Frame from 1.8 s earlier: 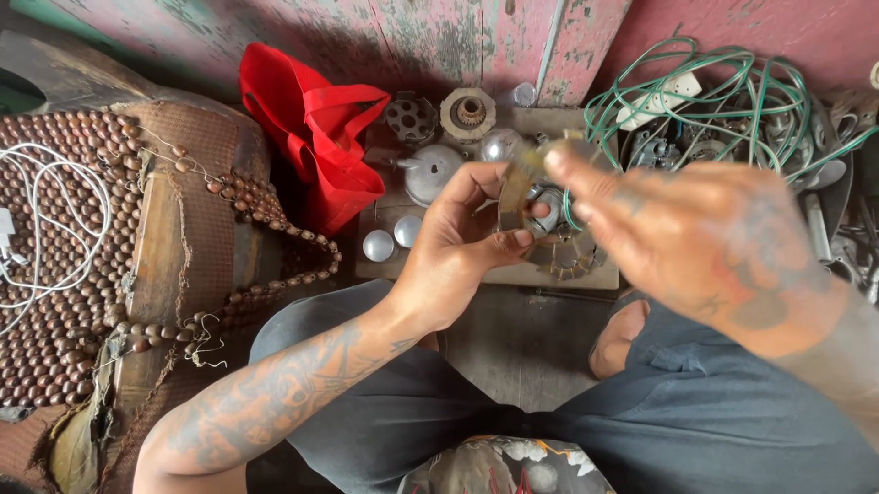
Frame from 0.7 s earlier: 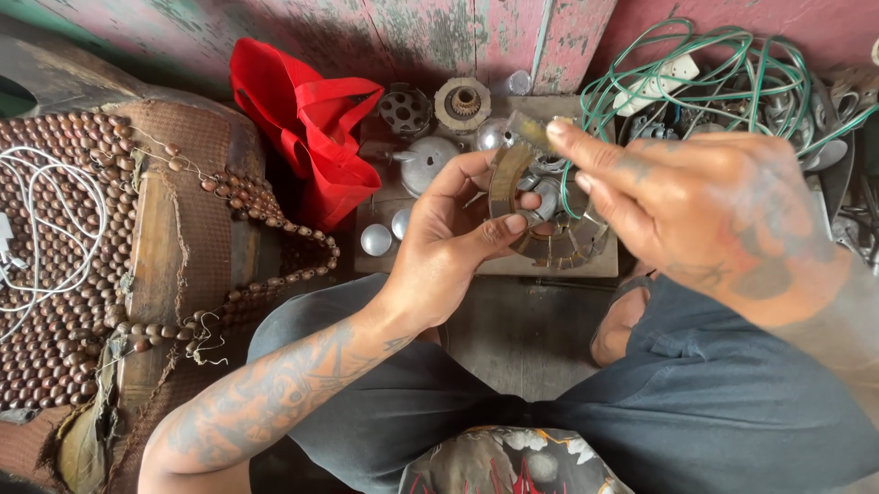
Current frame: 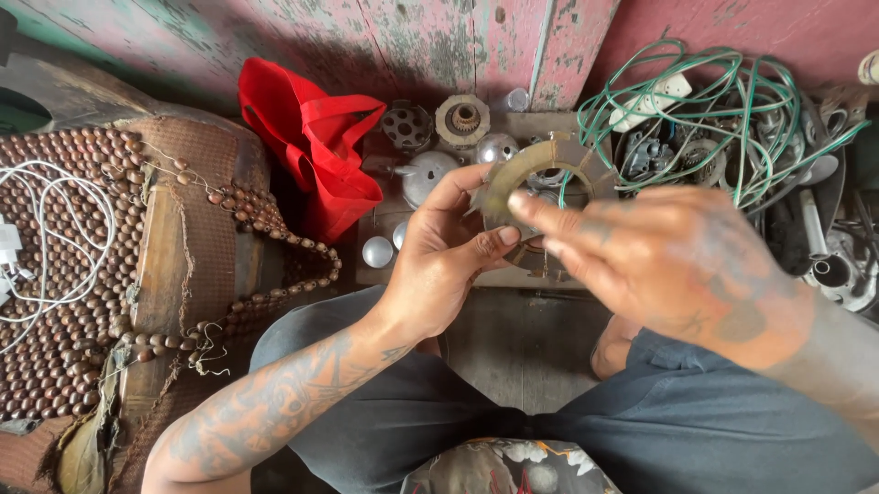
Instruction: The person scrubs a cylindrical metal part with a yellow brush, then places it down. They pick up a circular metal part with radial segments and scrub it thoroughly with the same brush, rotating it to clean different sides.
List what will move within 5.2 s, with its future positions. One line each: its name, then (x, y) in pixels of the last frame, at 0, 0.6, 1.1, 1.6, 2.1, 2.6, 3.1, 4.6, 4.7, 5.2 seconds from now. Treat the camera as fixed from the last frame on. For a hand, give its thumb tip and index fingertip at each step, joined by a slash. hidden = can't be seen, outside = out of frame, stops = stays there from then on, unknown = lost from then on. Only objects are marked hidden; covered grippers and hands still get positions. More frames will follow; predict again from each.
yellow-handled wire brush: (500, 202) (501, 201) (504, 185) (523, 148) (524, 143) (500, 187) (536, 130) (534, 137) (511, 179) (544, 132)
right hand: (562, 231)/(525, 191) (562, 237)/(522, 195) (569, 222)/(529, 182) (581, 197)/(540, 158) (572, 196)/(535, 160) (558, 229)/(523, 187) (579, 187)/(548, 145) (577, 194)/(548, 154) (569, 212)/(537, 173) (590, 178)/(566, 130)

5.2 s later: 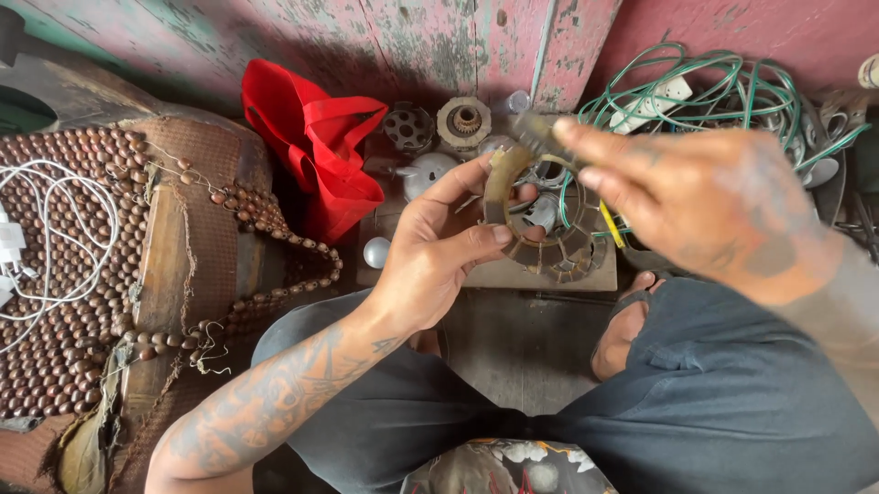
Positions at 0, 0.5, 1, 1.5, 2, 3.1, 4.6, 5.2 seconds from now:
segmented metal clutch ring: (541, 204) (562, 208) (562, 280) (526, 241) (524, 235) (531, 244) (536, 236) (534, 237)
yellow-handled wire brush: (544, 133) (626, 85) (566, 140) (544, 163) (510, 179) (509, 188) (527, 153) (525, 154)
left hand: (506, 232)/(505, 158) (504, 261)/(499, 178) (547, 395)/(558, 171) (510, 317)/(533, 168) (510, 298)/(527, 159) (495, 275)/(545, 196) (496, 257)/(544, 199) (496, 267)/(540, 196)
right hand: (589, 179)/(566, 131) (611, 162)/(621, 166) (567, 209)/(577, 219) (610, 211)/(568, 129) (580, 234)/(530, 169) (578, 242)/(531, 180) (583, 212)/(540, 153) (586, 212)/(543, 150)

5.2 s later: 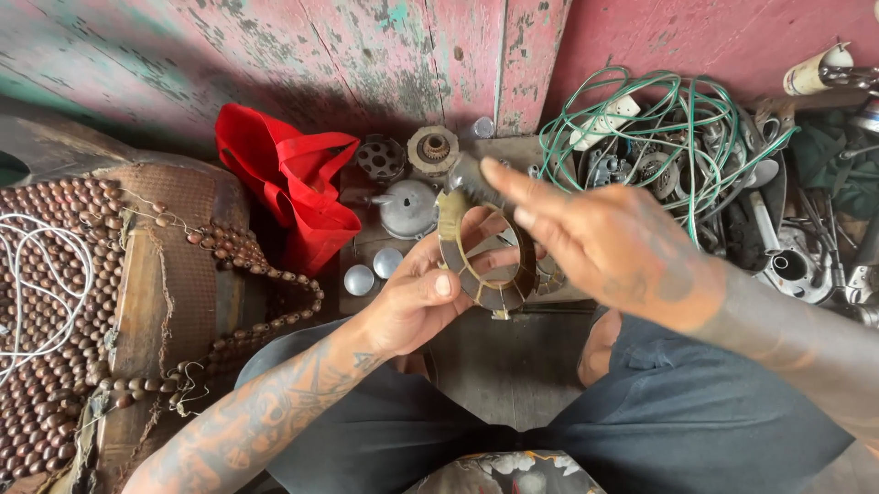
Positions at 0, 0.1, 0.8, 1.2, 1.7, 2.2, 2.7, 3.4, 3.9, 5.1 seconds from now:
yellow-handled wire brush: (472, 177) (457, 219) (480, 170) (474, 187) (480, 168) (463, 203) (459, 222) (470, 183) (454, 217) (463, 204)
right hand: (532, 225)/(488, 172) (522, 248)/(478, 196) (532, 218)/(490, 169) (535, 226)/(486, 175) (532, 213)/(488, 166) (530, 241)/(477, 190) (521, 248)/(471, 192) (524, 230)/(477, 182) (516, 248)/(471, 193) (522, 239)/(474, 191)

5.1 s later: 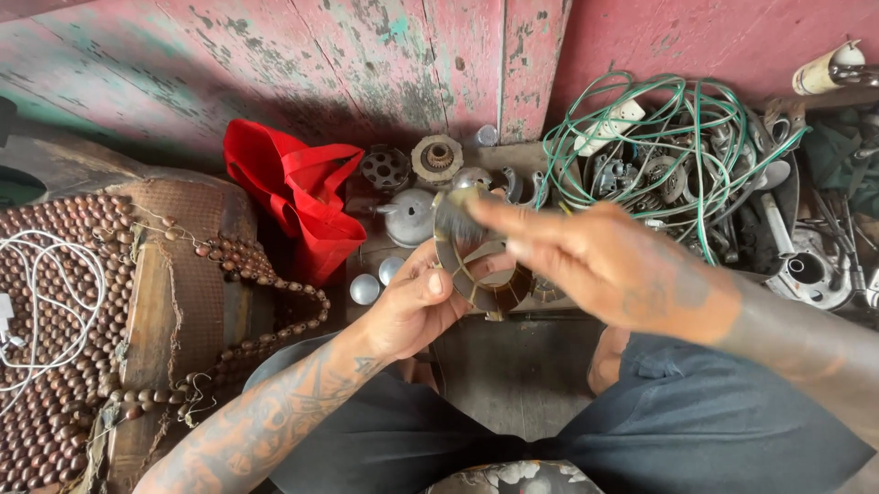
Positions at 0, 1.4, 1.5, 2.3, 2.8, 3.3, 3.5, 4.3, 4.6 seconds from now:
yellow-handled wire brush: (460, 214) (460, 215) (477, 178) (473, 183) (470, 194) (459, 222) (468, 191) (471, 187) (473, 186)
left hand: (448, 280)/(495, 222) (440, 269)/(500, 213) (442, 268)/(490, 215) (446, 263)/(496, 228) (452, 278)/(494, 223) (446, 266)/(498, 225) stops
right hand: (519, 248)/(471, 201) (521, 242)/(478, 196) (519, 221)/(484, 176) (520, 227)/(480, 180) (522, 230)/(486, 178) (516, 250)/(472, 198) (520, 232)/(481, 184) stops

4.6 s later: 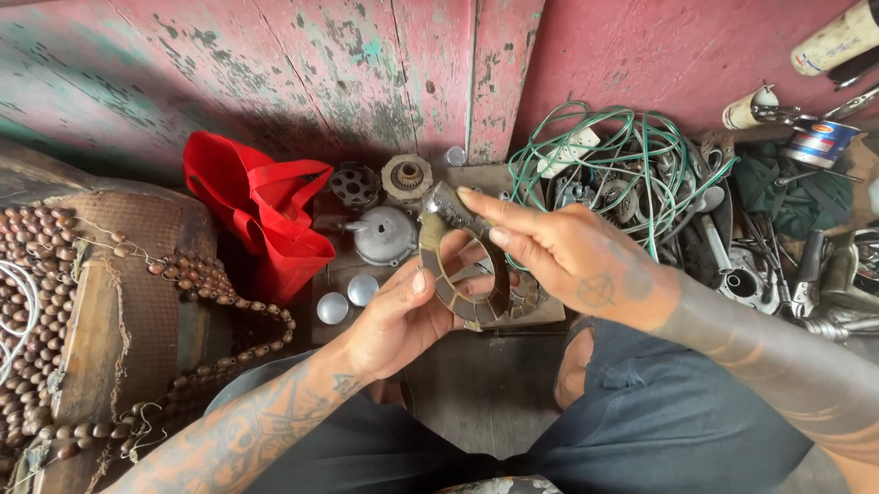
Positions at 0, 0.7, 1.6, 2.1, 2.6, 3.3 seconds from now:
yellow-handled wire brush: (452, 206) (437, 245) (441, 225) (437, 245) (437, 238) (450, 205)
left hand: (427, 281)/(469, 240) (424, 281)/(469, 247) (417, 282)/(472, 239) (417, 286)/(474, 240) (417, 271)/(467, 250) (419, 249)/(475, 232)
right hand: (498, 244)/(461, 198) (491, 274)/(447, 224) (493, 266)/(453, 216) (495, 277)/(451, 226) (490, 268)/(449, 217) (491, 243)/(455, 197)

